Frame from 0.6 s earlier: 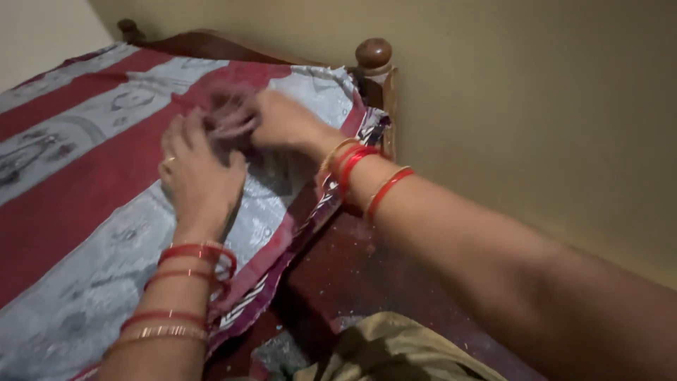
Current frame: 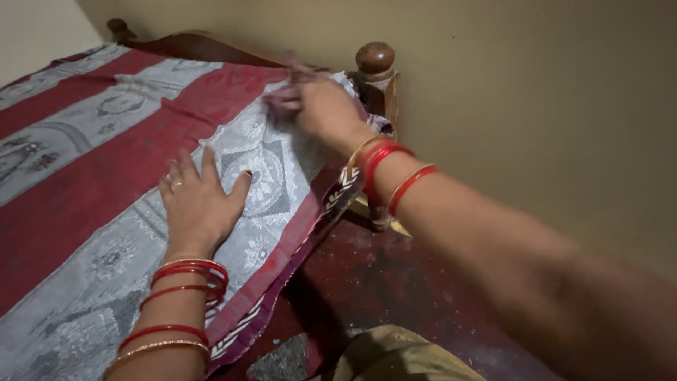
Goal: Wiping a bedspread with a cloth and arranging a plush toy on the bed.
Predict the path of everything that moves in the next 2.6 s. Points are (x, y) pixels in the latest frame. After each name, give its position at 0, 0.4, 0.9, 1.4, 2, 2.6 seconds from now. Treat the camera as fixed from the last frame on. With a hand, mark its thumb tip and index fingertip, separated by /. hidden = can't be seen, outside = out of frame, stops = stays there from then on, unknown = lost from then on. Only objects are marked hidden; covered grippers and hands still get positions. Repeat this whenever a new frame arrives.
maroon checkered cloth: (291, 95) (248, 117) (246, 123) (240, 108) (260, 120) (322, 137)
left hand: (246, 176)/(202, 148) (249, 177)/(204, 152) (247, 177)/(203, 154) (251, 175)/(208, 152) (255, 176)/(214, 153) (294, 219)/(268, 163)
right hand: (301, 118)/(284, 104) (272, 145)/(244, 130) (276, 149)/(259, 133) (260, 124)/(250, 114) (292, 140)/(276, 131) (341, 179)/(328, 149)

